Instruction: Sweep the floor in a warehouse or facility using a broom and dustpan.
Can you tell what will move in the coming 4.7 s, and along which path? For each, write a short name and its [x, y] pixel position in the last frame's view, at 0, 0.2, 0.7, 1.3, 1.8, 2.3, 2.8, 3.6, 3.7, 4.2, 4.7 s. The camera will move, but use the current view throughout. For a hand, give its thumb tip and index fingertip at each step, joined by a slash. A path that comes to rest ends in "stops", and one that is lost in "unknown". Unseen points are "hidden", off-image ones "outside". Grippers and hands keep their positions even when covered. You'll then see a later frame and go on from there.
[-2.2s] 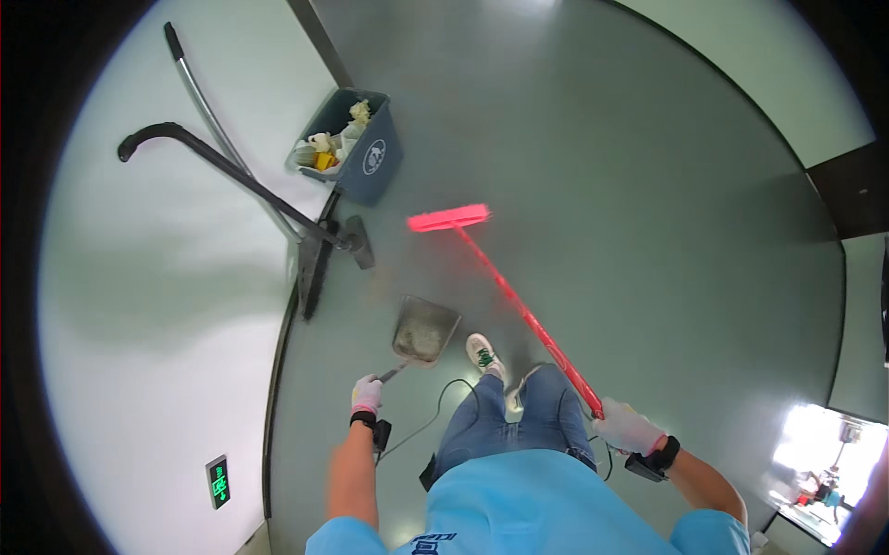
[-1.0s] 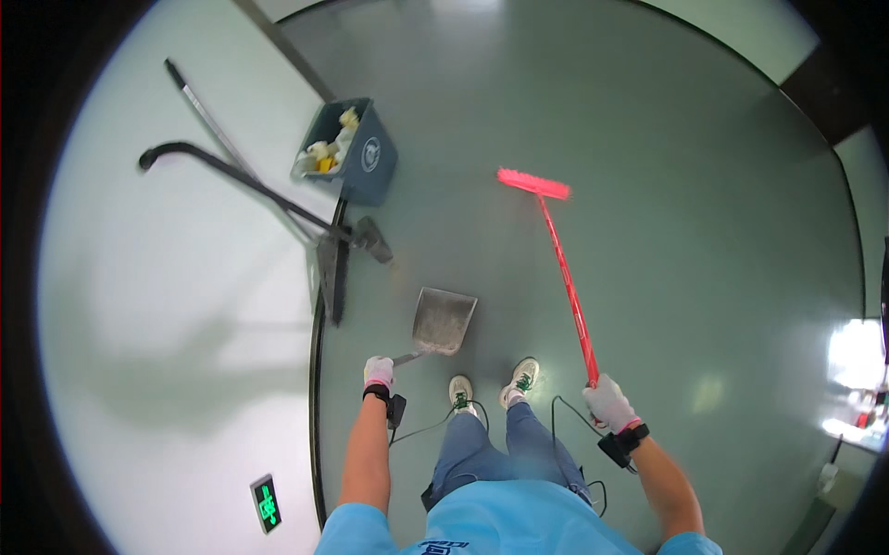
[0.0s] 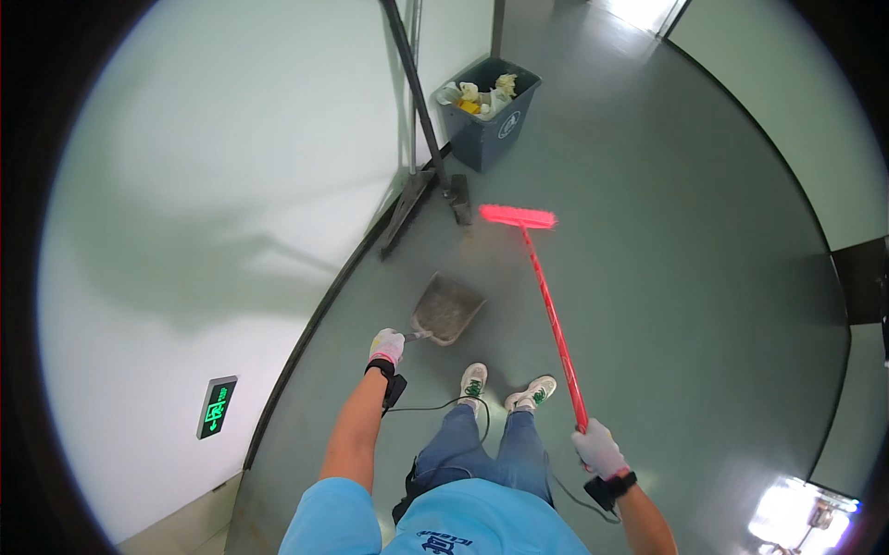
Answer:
red broom: [547, 301] [530, 322] [497, 394] [503, 362] [484, 369] [460, 382] [464, 354] [604, 290] [619, 283] [589, 187] [608, 158]
gray long-handled dustpan: [443, 315] [426, 325] [417, 329] [410, 333] [408, 333] [389, 340] [381, 348] [364, 398] [367, 393] [357, 401] hidden
left hand: [398, 334]/[399, 334] [392, 340]/[392, 339] [388, 333]/[387, 334] [384, 349]/[383, 350] [365, 367]/[366, 366] [356, 367]/[358, 365] [340, 413]/[340, 411] [325, 463]/[323, 459] [332, 467]/[327, 463] [331, 297]/[321, 300] [394, 83]/[380, 88]
right hand: [579, 432]/[580, 433] [555, 440]/[561, 440] [588, 538]/[589, 528] [545, 487]/[551, 485] [583, 517]/[578, 512] [540, 497]/[545, 498] [589, 506]/[582, 498] [660, 401]/[653, 400] [662, 395]/[657, 395] [627, 230]/[624, 241] [629, 200]/[617, 202]

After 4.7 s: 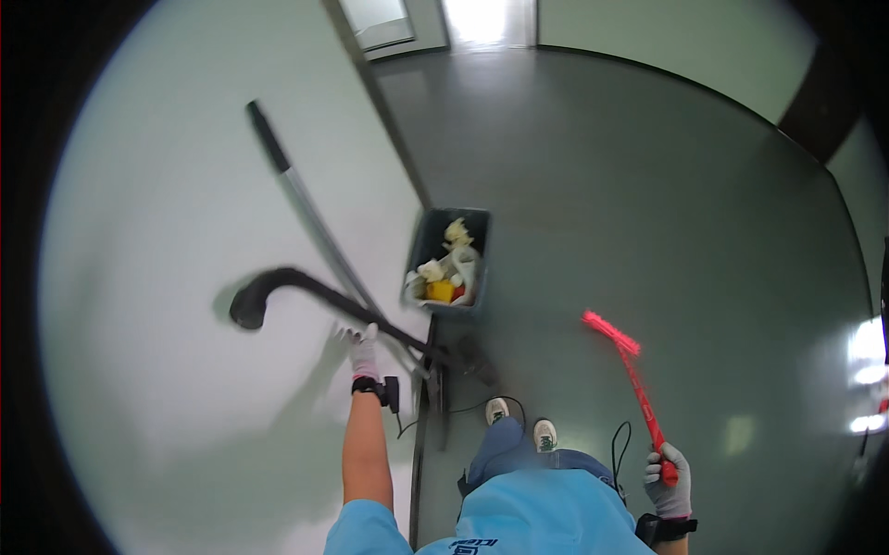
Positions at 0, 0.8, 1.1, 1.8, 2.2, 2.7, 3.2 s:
red broom: [640, 391] [632, 374] [625, 334] [582, 197] [545, 249] [491, 285] [533, 326]
black curved vacuum wand: [358, 312] [359, 323] [348, 333] [327, 220] [307, 330] [338, 333] [320, 384]
silver-handled floor squeegee: [335, 255] [311, 284] [296, 316] [232, 300] [207, 396] [223, 424] [230, 468]
left hand: [363, 331]/[346, 331] [377, 311]/[363, 301] [374, 322]/[360, 310] [352, 220]/[332, 208] [352, 332]/[321, 316] [383, 342]/[345, 327] [379, 378]/[339, 362]
right hand: [670, 441]/[661, 443] [669, 448]/[657, 444] [670, 373]/[655, 376] [612, 205]/[617, 206] [589, 264]/[590, 267] [515, 316]/[517, 318] [635, 350]/[630, 350]

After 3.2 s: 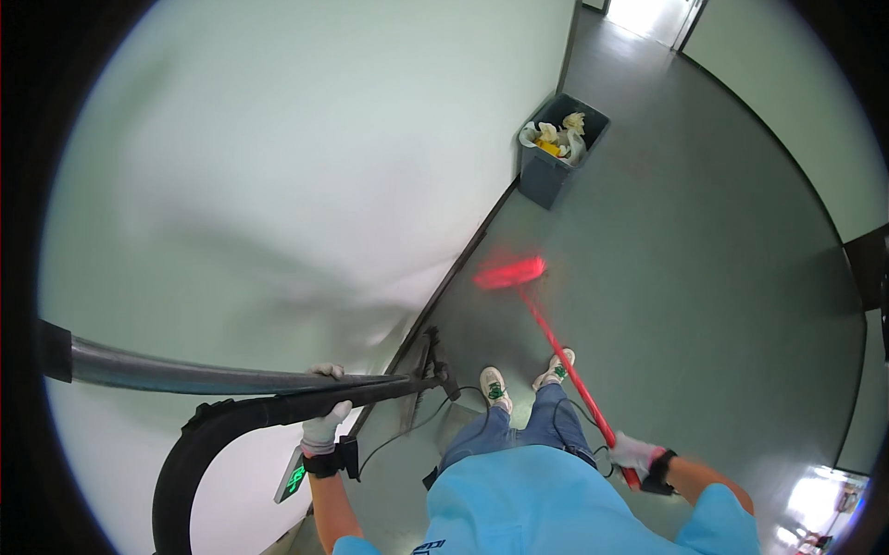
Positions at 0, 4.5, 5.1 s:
red broom: [560, 354] [547, 496] [563, 497]
black curved vacuum wand: [299, 407] [363, 305] [375, 272]
silver-handled floor squeegee: [243, 382] [344, 408] [344, 408]
left hand: [350, 403]/[328, 369] [377, 317]/[367, 305] [392, 308]/[388, 287]
right hand: [609, 454]/[609, 446] outside outside

